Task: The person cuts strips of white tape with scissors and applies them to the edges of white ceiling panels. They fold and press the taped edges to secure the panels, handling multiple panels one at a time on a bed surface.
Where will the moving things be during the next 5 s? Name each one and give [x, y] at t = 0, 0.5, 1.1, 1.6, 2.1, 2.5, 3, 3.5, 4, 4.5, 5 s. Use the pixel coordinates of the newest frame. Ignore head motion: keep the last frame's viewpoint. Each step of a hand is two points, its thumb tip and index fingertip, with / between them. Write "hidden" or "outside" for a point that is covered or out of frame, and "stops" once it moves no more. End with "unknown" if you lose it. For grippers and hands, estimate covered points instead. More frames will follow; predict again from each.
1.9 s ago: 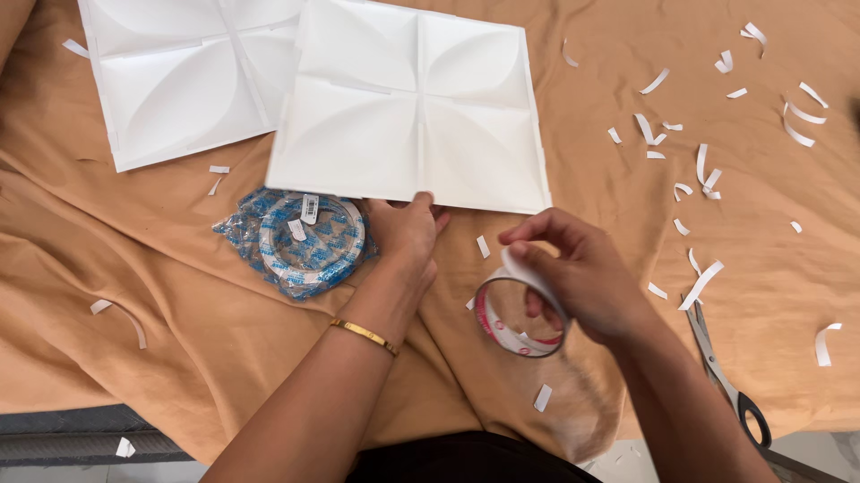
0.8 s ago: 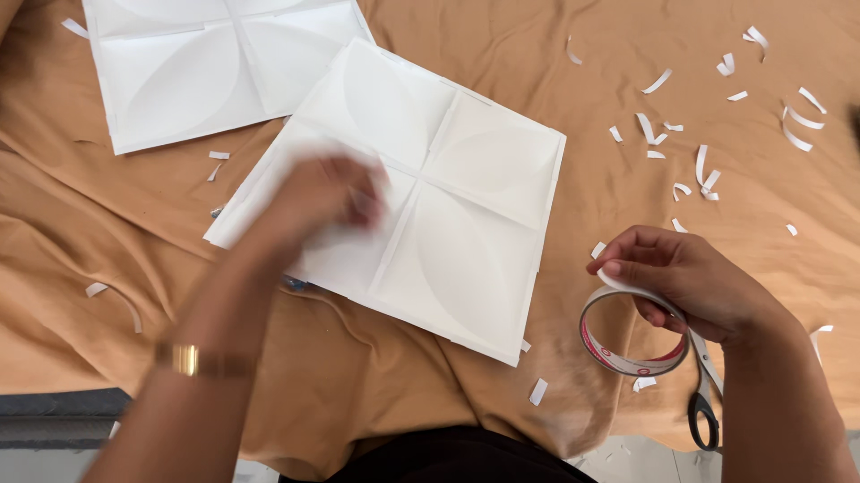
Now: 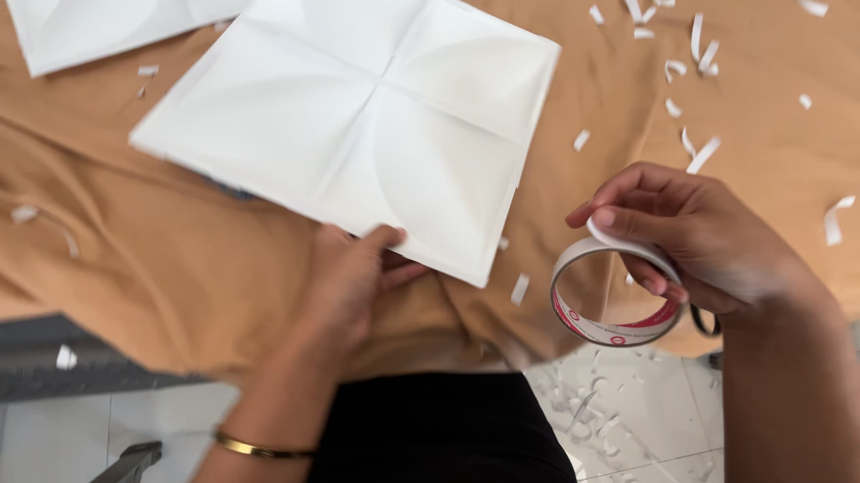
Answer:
white embossed ceiling panel: [379, 83] [489, 100] [489, 100] [489, 100] [489, 100] [489, 100] [483, 182] [459, 262] [435, 391] stops
white tape roll with pink core: [617, 290] [539, 430] [462, 451] [508, 447] [558, 423] [493, 464] outside outside [433, 470] outside [448, 471]
left hand: [400, 228]/[396, 210] [371, 289]/[344, 244] [452, 437]/[441, 376] [483, 411]/[463, 408] [514, 404]/[499, 401] [484, 434]/[488, 380] [384, 361]/[394, 347] [346, 389]/[367, 377] [419, 445]/[422, 409] [451, 463]/[438, 423] [420, 432]/[393, 425]
right hand: [609, 211]/[602, 216] [570, 345]/[553, 338] [486, 420]/[493, 414] [475, 370]/[484, 362] [518, 323]/[520, 305] [535, 408]/[530, 403] [507, 449]/[513, 449] [447, 456]/[453, 448] [419, 394]/[429, 381] [461, 408]/[466, 400] [406, 378]/[415, 361]

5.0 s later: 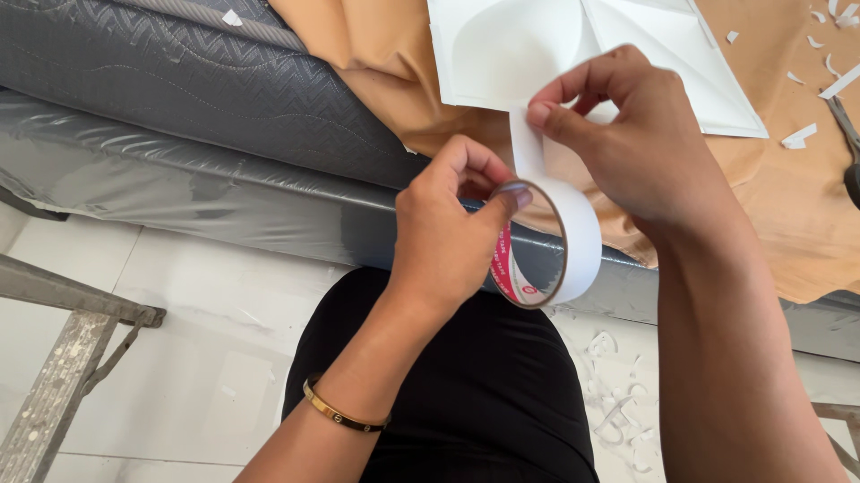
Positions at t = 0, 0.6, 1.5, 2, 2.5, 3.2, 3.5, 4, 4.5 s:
white tape roll with pink core: [544, 243] [525, 213] [526, 224] [514, 232] [511, 238] [496, 241] [510, 238] [537, 221] [538, 235]
black-handled scissors: [849, 145] [849, 145] [849, 145] [849, 145] [849, 145] [849, 145] outside [716, 68] [682, 77]
left hand: [527, 189]/[500, 183] [500, 166]/[462, 106] [508, 176]/[466, 118] [504, 179]/[470, 127] [498, 190]/[458, 125] [525, 193]/[517, 166] [512, 195]/[476, 175] [532, 182]/[496, 173] [527, 180]/[510, 178]
right hand: [532, 111]/[537, 110] [490, 85]/[505, 89] [481, 106]/[512, 110] [479, 125]/[511, 115] [498, 131]/[519, 125] outside [846, 168]/outside [729, 123]/[652, 111] [750, 40]/[658, 109]

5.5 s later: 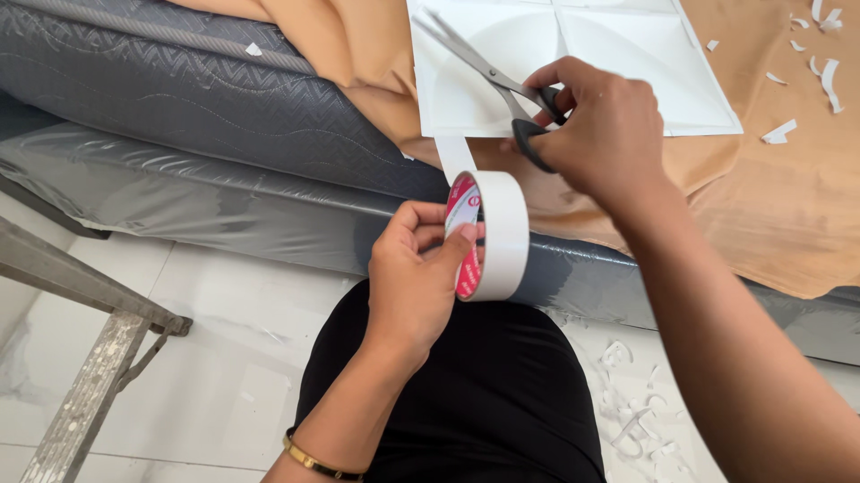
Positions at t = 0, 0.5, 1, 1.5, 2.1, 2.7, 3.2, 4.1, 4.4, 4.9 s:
white tape roll with pink core: [486, 235] [496, 259] [494, 261] [485, 259] [433, 265] [418, 264] [344, 184] [422, 50] [454, 43] [375, 37]
black-handled scissors: [505, 89] [616, 191] [554, 190] [547, 196] [530, 206] [533, 220] [555, 231] [560, 208] [559, 236] [583, 217]
left hand: [471, 222]/[464, 215] [474, 229]/[468, 224] [482, 235]/[475, 230] [474, 234]/[471, 232] [457, 239]/[459, 225] [458, 241]/[425, 170] [404, 178]/[440, 167] [457, 72]/[469, 78] [483, 58]/[491, 64] [355, 19]/[335, 3]
right hand: [509, 141]/[535, 91] [704, 210]/[638, 222] [621, 199]/[572, 225] [596, 217]/[567, 214] [616, 207]/[522, 262] [637, 210]/[514, 277] [655, 225]/[527, 290] [641, 208]/[519, 268] [636, 238]/[519, 289] [688, 266]/[527, 261]

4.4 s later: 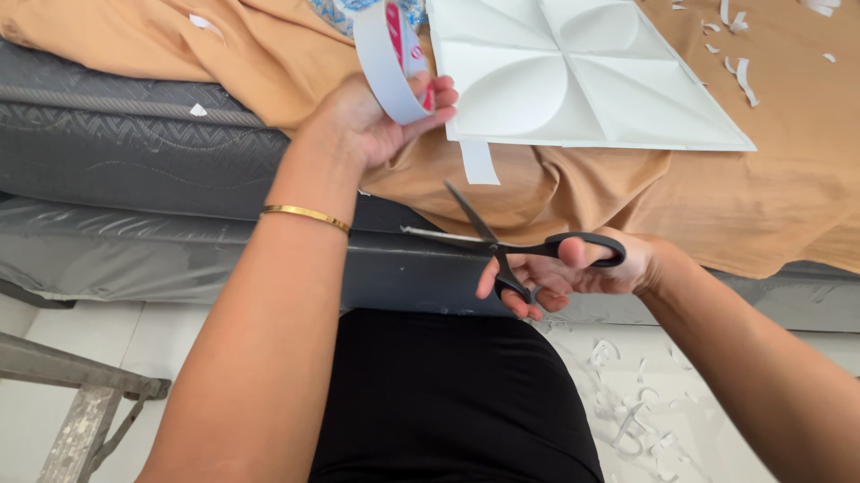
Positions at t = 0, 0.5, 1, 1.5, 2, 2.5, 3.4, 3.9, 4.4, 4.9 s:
white tape roll with pink core: [394, 60] [308, 66] [297, 64] [297, 64] [301, 66] [304, 86] [317, 53] [323, 60] [290, 57] [290, 57]
black-handled scissors: [508, 250] [528, 230] [484, 270] [471, 291] [458, 276] [464, 249] [461, 247] [459, 248] [441, 267] [426, 300]
left hand: [426, 71]/[436, 76] [287, 48]/[265, 34] [385, 189]/[386, 190] [314, 110]/[303, 122] [307, 92]/[303, 90] [307, 103]/[293, 104] [274, 51]/[273, 38] [297, 35]/[266, 55] [347, 195]/[346, 179] [344, 260]/[339, 257]
right hand: [583, 243]/[486, 297] [626, 273]/[487, 271] [490, 390]/[487, 261] [471, 401]/[479, 283] [450, 374]/[463, 276] [460, 341]/[468, 252] [453, 325]/[447, 252] [444, 341]/[460, 246] [444, 371]/[464, 254] [443, 402]/[457, 285]

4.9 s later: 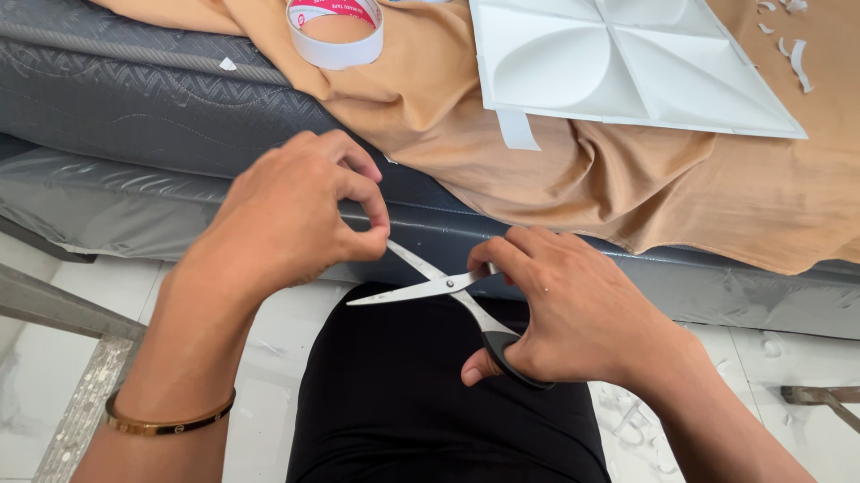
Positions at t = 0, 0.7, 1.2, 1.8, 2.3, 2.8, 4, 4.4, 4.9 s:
black-handled scissors: [454, 286] [485, 260] [501, 236] [564, 236] [576, 265] [565, 272] [606, 240] [606, 243] [479, 273]
left hand: [376, 240]/[370, 236] [325, 155]/[312, 172] [348, 160]/[344, 160] [380, 140]/[396, 163] [434, 153]/[460, 163] [449, 160]/[472, 184] [484, 193]/[506, 203] [473, 156]/[470, 168] [293, 147]/[315, 191]
right hand: [467, 386]/[485, 273] [476, 362]/[497, 255] [566, 325]/[467, 271] [712, 266]/[521, 306] [733, 293]/[550, 344] [716, 298]/[541, 351] [726, 266]/[603, 330] [734, 266]/[587, 328] [453, 370]/[483, 285]

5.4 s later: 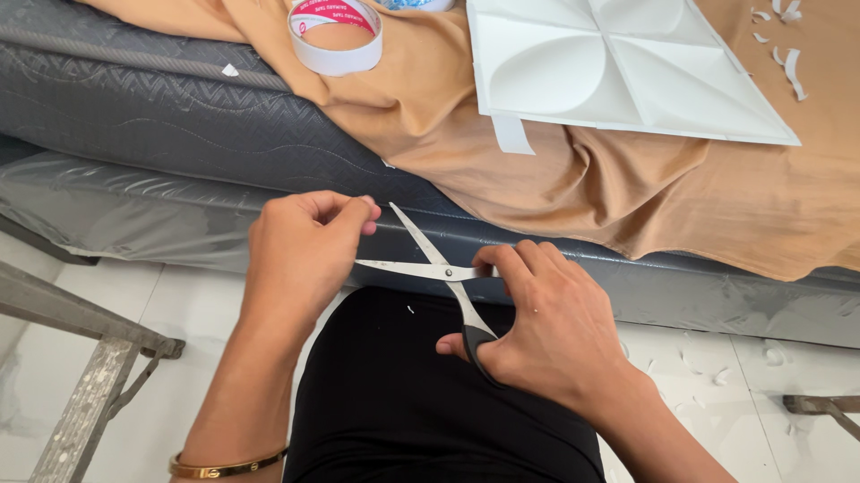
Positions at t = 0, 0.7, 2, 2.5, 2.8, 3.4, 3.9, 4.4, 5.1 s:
black-handled scissors: [451, 275] [567, 245] [534, 196] [535, 194] [534, 194] [532, 205] [530, 198] [525, 201] [542, 224]
cut strip of white tape: [511, 134] [511, 134] [509, 119] [512, 114] [510, 114] [511, 114] [507, 128] [501, 133] [522, 159]
left hand: [365, 200]/[370, 217] [463, 130]/[461, 154] [510, 151]/[509, 176] [509, 151]/[511, 174] [507, 149]/[508, 172] [508, 155]/[510, 175] [507, 155]/[507, 174] [506, 155]/[511, 173] [509, 149]/[511, 165]
right hand: [440, 351]/[484, 265] [633, 250]/[538, 306] [558, 183]/[516, 245] [552, 188]/[520, 246] [544, 195]/[519, 245] [527, 219]/[515, 258] [572, 192]/[494, 251] [558, 199]/[494, 246] [640, 228]/[494, 269]

